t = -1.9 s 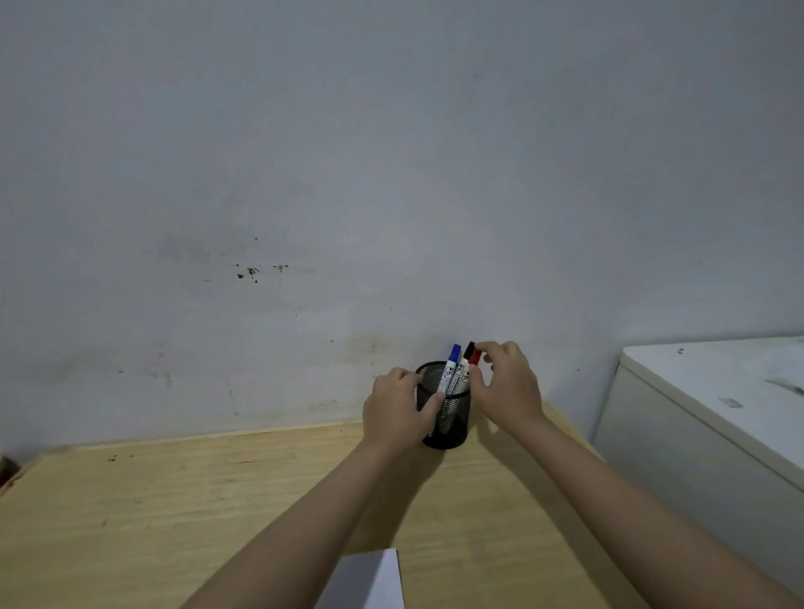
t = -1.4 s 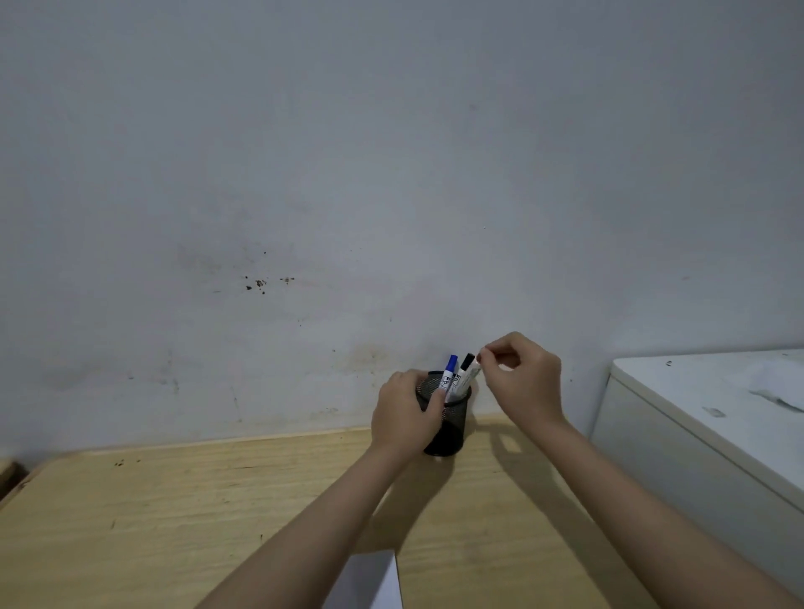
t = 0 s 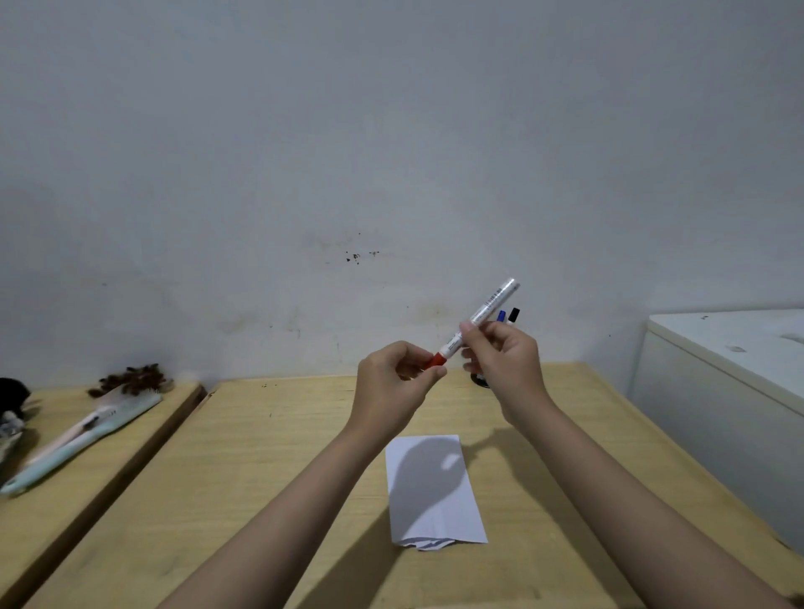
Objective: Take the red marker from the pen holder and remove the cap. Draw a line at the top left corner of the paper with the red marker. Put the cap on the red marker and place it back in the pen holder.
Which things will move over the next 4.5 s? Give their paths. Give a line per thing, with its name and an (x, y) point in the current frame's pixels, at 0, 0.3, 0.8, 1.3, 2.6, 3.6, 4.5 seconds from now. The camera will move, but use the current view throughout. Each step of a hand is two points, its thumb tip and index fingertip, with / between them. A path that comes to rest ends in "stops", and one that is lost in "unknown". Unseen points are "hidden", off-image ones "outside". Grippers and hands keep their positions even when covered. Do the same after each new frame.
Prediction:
white marker with red tip: (479, 318) (480, 329) (497, 363) (463, 388) (422, 426) (450, 415) (479, 372)
red marker cap: (435, 362) (437, 371) (381, 411) (386, 417) (386, 415) (386, 415) (426, 381)
left hand: (443, 369)/(435, 364) (439, 376)/(442, 374) (381, 416)/(385, 408) (381, 421)/(374, 402) (395, 462)/(388, 444) (386, 421)/(387, 396) (422, 384)/(424, 376)
right hand: (463, 324)/(459, 338) (454, 340)/(451, 350) (474, 367)/(472, 376) (432, 388)/(433, 391) (394, 436)/(400, 435) (425, 416)/(425, 416) (442, 372)/(443, 373)

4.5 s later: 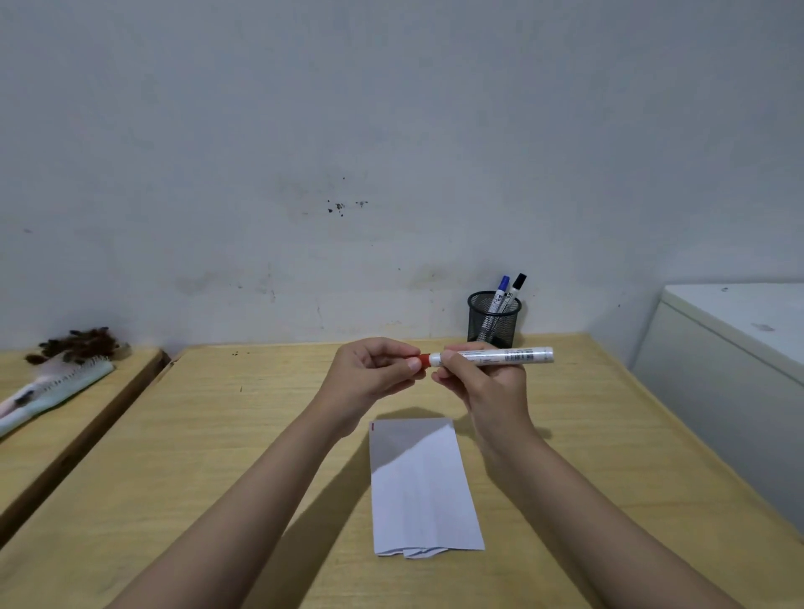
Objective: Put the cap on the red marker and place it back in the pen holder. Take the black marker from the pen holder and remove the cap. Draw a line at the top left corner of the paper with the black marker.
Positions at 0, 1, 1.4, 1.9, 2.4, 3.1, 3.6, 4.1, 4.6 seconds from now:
white marker with red tip: (490, 358) (535, 260) (510, 308) (498, 312) stops
red marker cap: (422, 362) (567, 216) (529, 281) (520, 283) (511, 285) stops
white marker with black tip: (504, 309) (504, 309) (504, 309) (501, 302) (464, 284) (446, 301) (460, 309) (489, 333) (476, 367)
black marker cap: (520, 281) (520, 281) (520, 281) (513, 274) (507, 305) (395, 348) (401, 345) (355, 368) (358, 381)
left hand: (417, 366)/(420, 357) (474, 288)/(462, 282) (492, 301)/(474, 303) (489, 302)/(468, 300) (480, 285)/(471, 272) (424, 349)/(413, 333) (408, 354)/(409, 349) (361, 379)/(366, 365) (358, 386)/(353, 366)
right hand: (441, 353)/(443, 354) (549, 233)/(571, 210) (520, 281)/(532, 285) (510, 277)/(507, 270) (508, 314)/(516, 305) (448, 287)/(445, 303) (428, 313)/(429, 328) (461, 334)/(461, 344) (437, 366)/(444, 368)

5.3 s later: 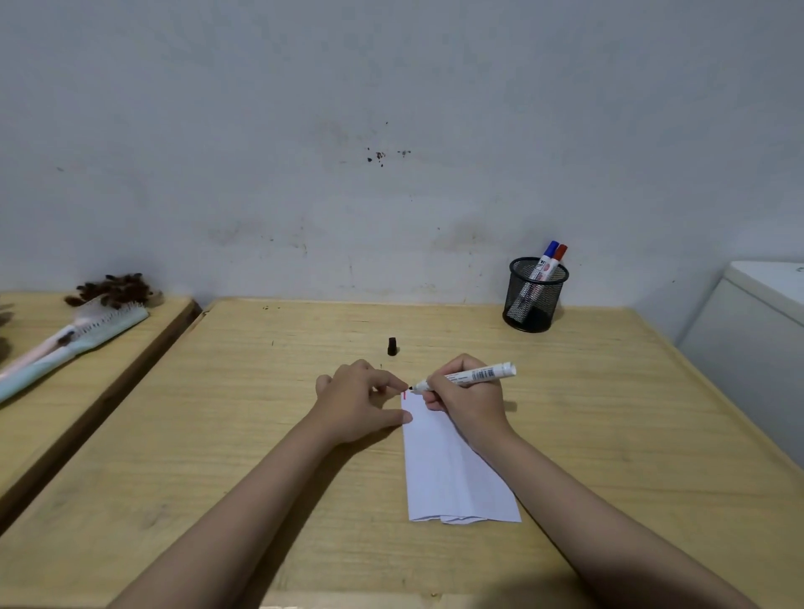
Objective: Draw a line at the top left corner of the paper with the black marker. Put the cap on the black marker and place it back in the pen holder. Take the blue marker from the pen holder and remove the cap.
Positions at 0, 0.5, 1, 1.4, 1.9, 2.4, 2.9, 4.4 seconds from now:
white marker with black tip: (464, 378) (458, 380) (467, 380) (486, 374) (515, 345) (519, 333) (511, 280) (543, 284)
black marker cap: (392, 345) (392, 345) (392, 345) (392, 345) (432, 327) (453, 331) (455, 273) (564, 251)
left hand: (414, 411)/(410, 384) (415, 411)/(407, 386) (414, 412)/(408, 387) (403, 357)/(409, 333) (426, 333)/(432, 323) (448, 334)/(454, 325) (454, 269)/(457, 266) (542, 271)/(517, 261)
right hand: (432, 382)/(437, 384) (428, 386)/(433, 388) (435, 381)/(441, 384) (452, 367)/(463, 371) (478, 331)/(489, 338) (474, 325)/(482, 328) (503, 264)/(503, 306) (559, 250)/(570, 233)

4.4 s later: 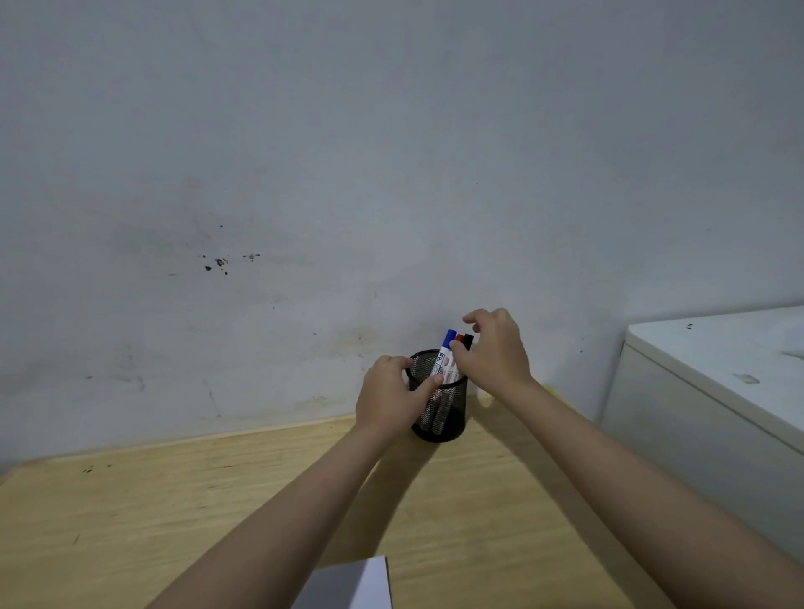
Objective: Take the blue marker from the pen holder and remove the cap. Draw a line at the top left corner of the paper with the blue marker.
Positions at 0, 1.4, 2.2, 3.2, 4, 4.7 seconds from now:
white marker with blue tip: (438, 368) (281, 519) (367, 583) (438, 531) (355, 551) (344, 558)
blue marker cap: (450, 338) outside outside (254, 529) (248, 544) (248, 544)
left hand: (439, 372)/(413, 358) (284, 584)/(259, 591) outside (253, 543)/(261, 500) outside/(268, 594) outside/(268, 591)
right hand: (455, 342)/(465, 320) outside/(382, 606) outside (366, 535)/(366, 547) (294, 583)/(302, 584) (290, 595)/(295, 599)

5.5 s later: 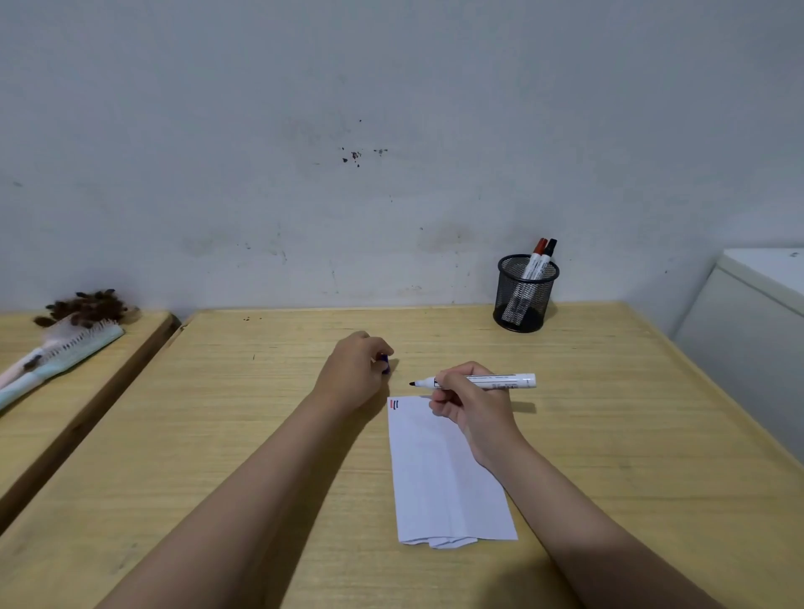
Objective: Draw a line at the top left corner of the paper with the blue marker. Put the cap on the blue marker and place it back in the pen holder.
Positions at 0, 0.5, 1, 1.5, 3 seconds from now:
white marker with blue tip: (475, 382) (491, 348) (492, 347) (455, 308) (544, 272)
blue marker cap: (383, 363) (395, 344) (417, 353) (396, 334) (557, 241)
left hand: (380, 362)/(391, 353) (387, 347)/(395, 338) (410, 358)/(415, 347) (391, 341)/(392, 333) (539, 275)/(517, 262)
right hand: (437, 380)/(442, 383) (445, 338)/(456, 345) (437, 345)/(444, 347) (428, 317)/(434, 341) (544, 245)/(553, 238)

